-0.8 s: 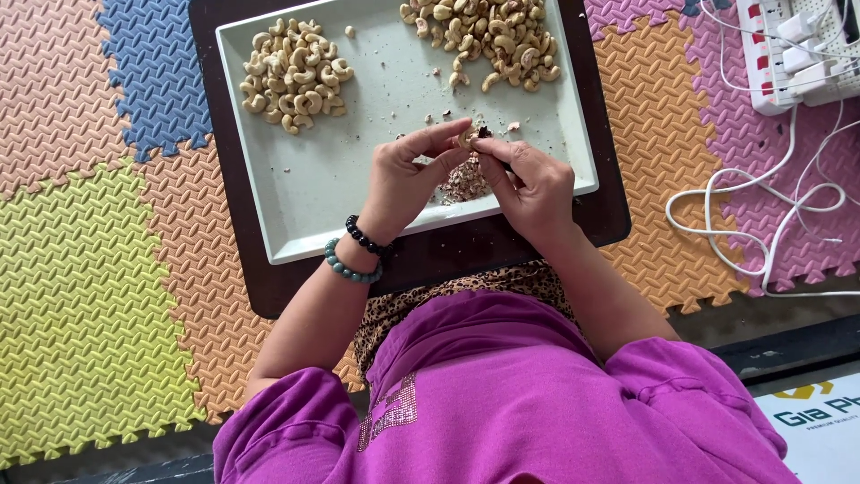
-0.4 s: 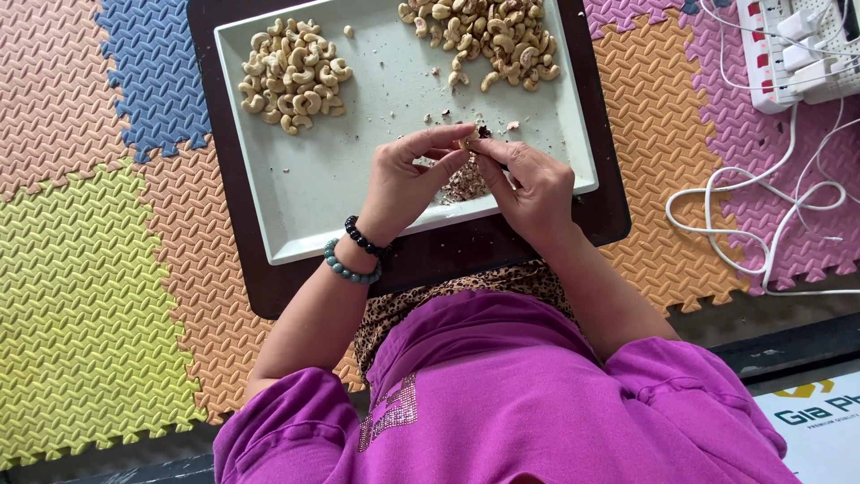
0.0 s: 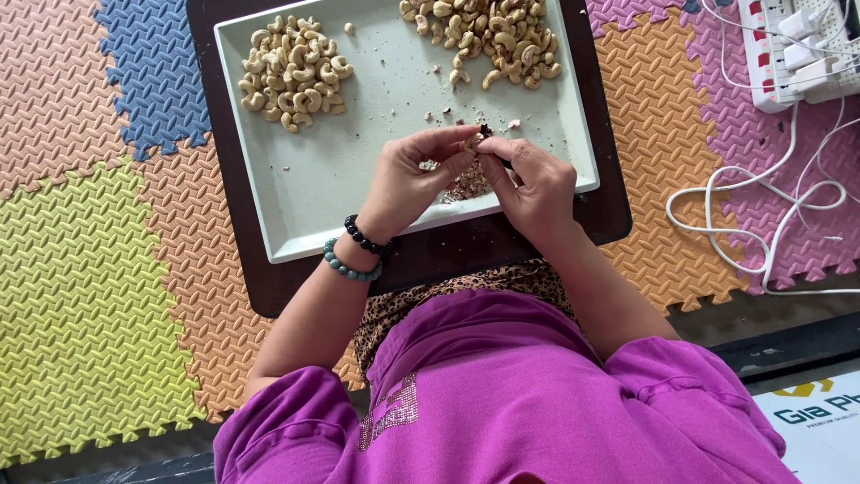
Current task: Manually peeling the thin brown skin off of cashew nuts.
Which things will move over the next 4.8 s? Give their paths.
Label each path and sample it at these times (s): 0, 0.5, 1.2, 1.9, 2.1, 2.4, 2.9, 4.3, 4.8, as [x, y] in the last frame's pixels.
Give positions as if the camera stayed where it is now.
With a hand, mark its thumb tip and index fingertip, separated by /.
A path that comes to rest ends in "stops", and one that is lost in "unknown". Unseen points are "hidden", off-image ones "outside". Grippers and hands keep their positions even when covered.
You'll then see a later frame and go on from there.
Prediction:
left hand: [475, 159]/[473, 128] [474, 152]/[475, 125] [477, 159]/[471, 133] [466, 160]/[470, 139] [460, 152]/[468, 136] [452, 145]/[465, 133] [451, 139]/[460, 127] [455, 138]/[462, 153] [458, 145]/[464, 140]

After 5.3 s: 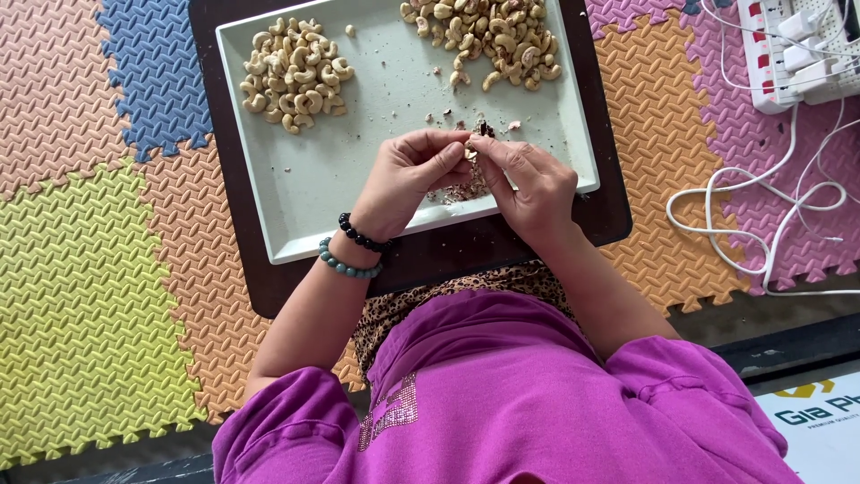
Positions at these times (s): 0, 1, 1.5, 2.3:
right hand: [479, 153]/[472, 141] [488, 148]/[484, 134] [482, 153]/[480, 140] [490, 148]/[487, 133]

